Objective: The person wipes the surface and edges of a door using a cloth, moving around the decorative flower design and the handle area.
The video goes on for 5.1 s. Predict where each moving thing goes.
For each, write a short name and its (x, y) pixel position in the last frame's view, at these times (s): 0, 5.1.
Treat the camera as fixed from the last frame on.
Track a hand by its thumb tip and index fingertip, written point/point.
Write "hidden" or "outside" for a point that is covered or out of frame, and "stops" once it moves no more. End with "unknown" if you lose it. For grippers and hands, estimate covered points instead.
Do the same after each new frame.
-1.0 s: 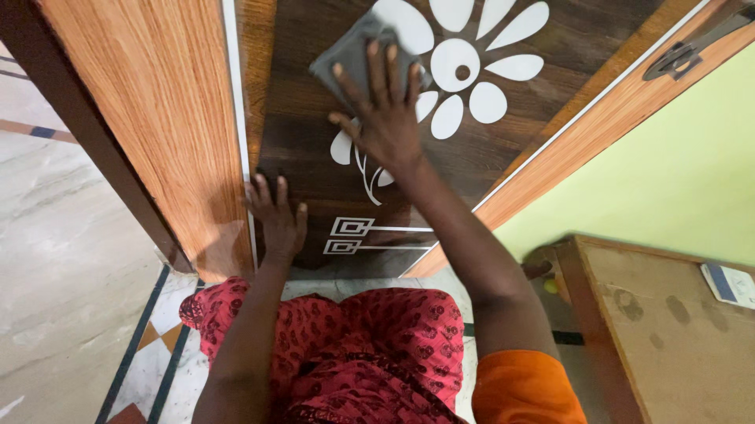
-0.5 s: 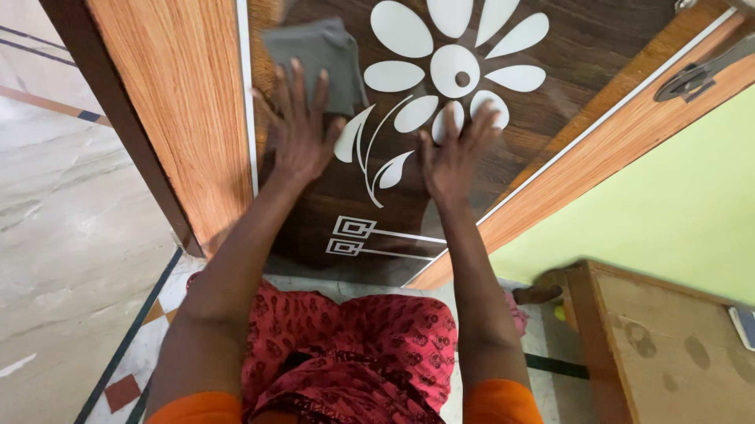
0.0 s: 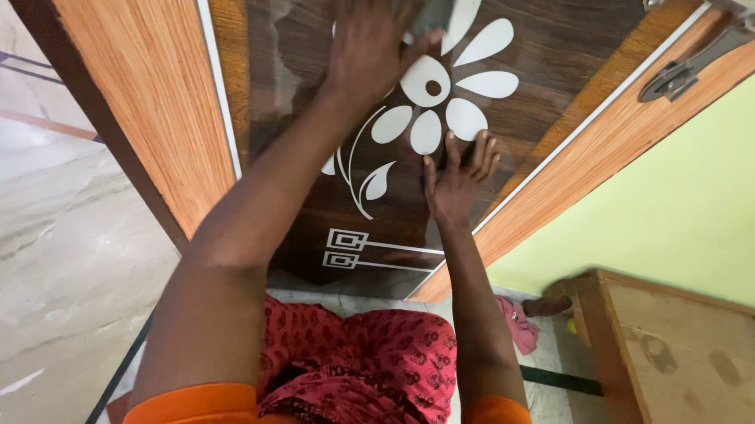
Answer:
grey cleaning cloth: (429, 16) (537, 101)
left hand: (443, 56)/(436, 1) (507, 155)/(561, 114)
right hand: (429, 155)/(454, 131) (676, 31)/(676, 47)

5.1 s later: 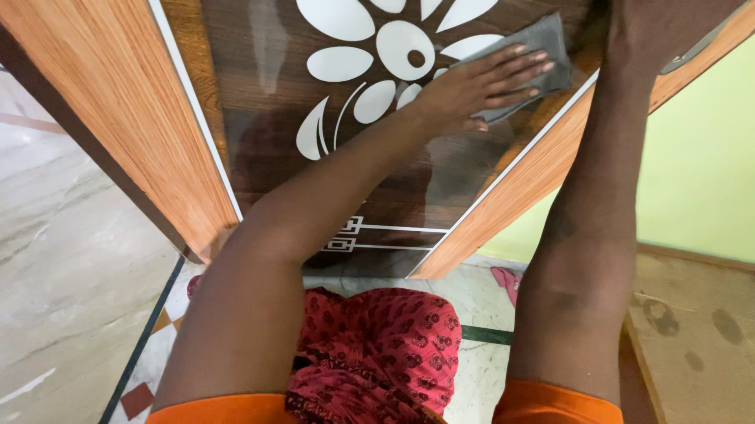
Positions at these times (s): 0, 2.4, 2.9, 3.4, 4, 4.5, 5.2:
grey cleaning cloth: (519, 68) hidden (400, 132) (366, 203) (383, 234) (391, 242) (405, 105)

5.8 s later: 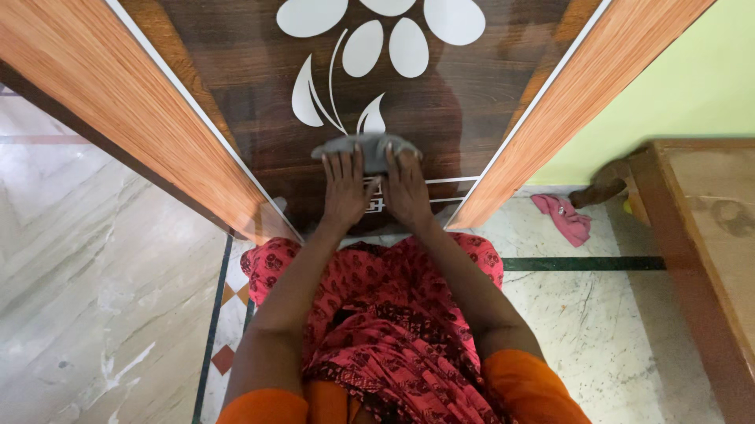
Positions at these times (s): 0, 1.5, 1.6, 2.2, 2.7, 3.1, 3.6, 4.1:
grey cleaning cloth: (368, 151) (328, 180) (307, 151) (271, 147) (138, 38) (297, 169) (378, 15) (421, 141)
left hand: (381, 176)/(355, 141) (341, 197)/(312, 172) (325, 171)/(290, 150) (289, 165)/(247, 149) (186, 94)/(123, 68) (314, 180)/(274, 165) (369, 62)/(328, 5) (413, 178)/(404, 139)
right hand: (381, 175)/(392, 143) (341, 199)/(336, 175) (329, 175)/(325, 152) (306, 167)/(288, 140) (225, 91)/(203, 45) (327, 192)/(315, 169) (408, 50)/(436, 3) (432, 170)/(453, 140)

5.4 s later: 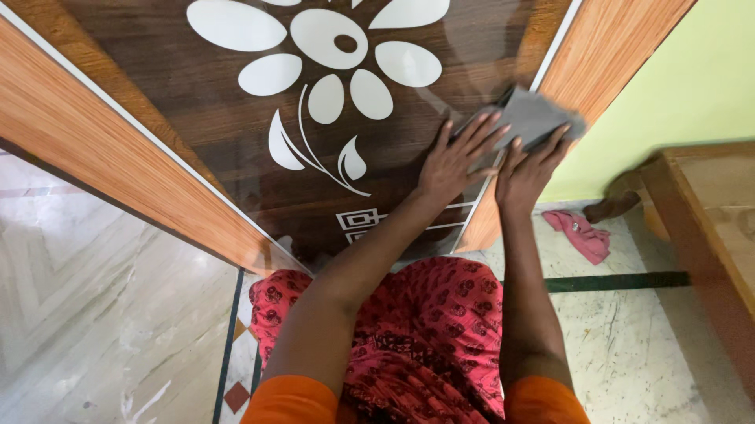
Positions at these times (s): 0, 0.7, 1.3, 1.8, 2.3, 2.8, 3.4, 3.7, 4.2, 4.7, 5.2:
grey cleaning cloth: (525, 120) (410, 55) (364, 166) (344, 160) (301, 88) (330, 201) (271, 155) (287, 196) (184, 127) (180, 143) (200, 187)
left hand: (496, 177)/(504, 129) (415, 120)/(365, 63) (365, 202)/(337, 164) (350, 191)/(325, 159) (312, 142)/(277, 106) (338, 227)/(319, 203) (290, 175)/(249, 148) (303, 213)/(271, 192) (220, 156)/(169, 135) (215, 175)/(162, 153) (228, 200)/(183, 192)
right hand: (515, 140)/(564, 127) (425, 95)/(464, 62) (369, 187)/(392, 158) (355, 178)/(364, 154) (321, 127)/(330, 88) (338, 224)/(337, 196) (294, 179)/(285, 153) (309, 215)/(298, 190) (230, 158)/(203, 127) (226, 168)/(196, 137) (241, 207)/(215, 181)

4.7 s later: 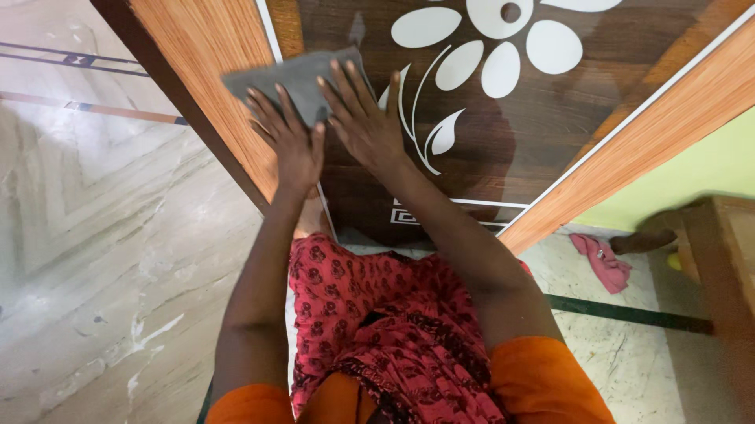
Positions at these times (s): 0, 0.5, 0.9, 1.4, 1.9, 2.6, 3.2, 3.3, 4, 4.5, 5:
grey cleaning cloth: (300, 85) (290, 134) (394, 109) (471, 133) (577, 90) (515, 185) (484, 103) (445, 158) (398, 49) (361, 156) (349, 89)
left hand: (320, 123)/(277, 91) (311, 153)/(270, 135) (410, 149)/(369, 104) (464, 175)/(457, 125) (539, 160)/(552, 98) (491, 225)/(505, 181) (463, 149)/(458, 98) (438, 183)/(431, 141) (398, 92)/(364, 45) (373, 180)/(345, 153) (357, 118)/(315, 83)
right hand: (332, 120)/(323, 82) (322, 162)/(308, 131) (409, 147)/(421, 109) (470, 161)/(501, 131) (564, 124)/(614, 95) (501, 203)/(538, 187) (474, 137)/(506, 107) (441, 182)/(462, 155) (414, 94)/(431, 55) (377, 183)/(382, 153) (361, 123)/(364, 91)

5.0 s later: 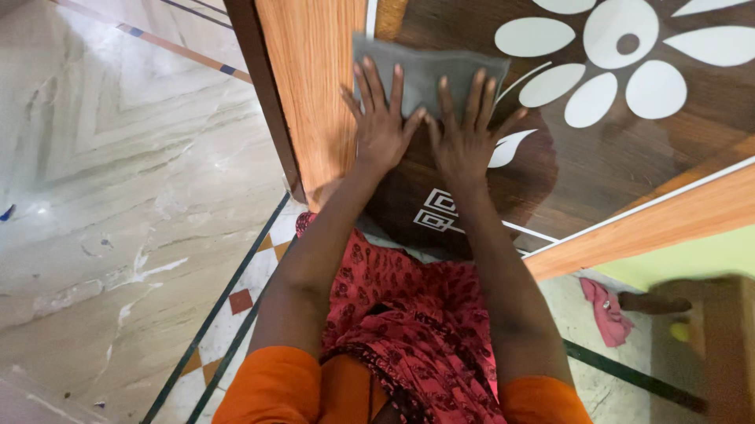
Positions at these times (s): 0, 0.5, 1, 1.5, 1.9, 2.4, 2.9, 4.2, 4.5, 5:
grey cleaning cloth: (427, 80) (397, 92) (314, 44) (408, 154) (471, 97) (459, 140) (549, 158) (565, 188) (593, 209) (587, 184)
left hand: (424, 110)/(395, 66) (404, 122)/(374, 85) (331, 76)/(290, 45) (407, 180)/(388, 148) (413, 178)/(399, 143) (405, 159)/(376, 129) (405, 150)/(366, 128) (413, 160)/(387, 138) (415, 165)/(394, 140) (422, 175)/(411, 148)
right hand: (428, 117)/(445, 85) (406, 132)/(412, 95) (343, 94)/(337, 49) (419, 180)/(427, 152) (450, 112)/(518, 95) (443, 149)/(481, 126) (532, 160)/(580, 156) (546, 191)/(591, 198) (576, 206)/(615, 216) (563, 185)/(613, 194)

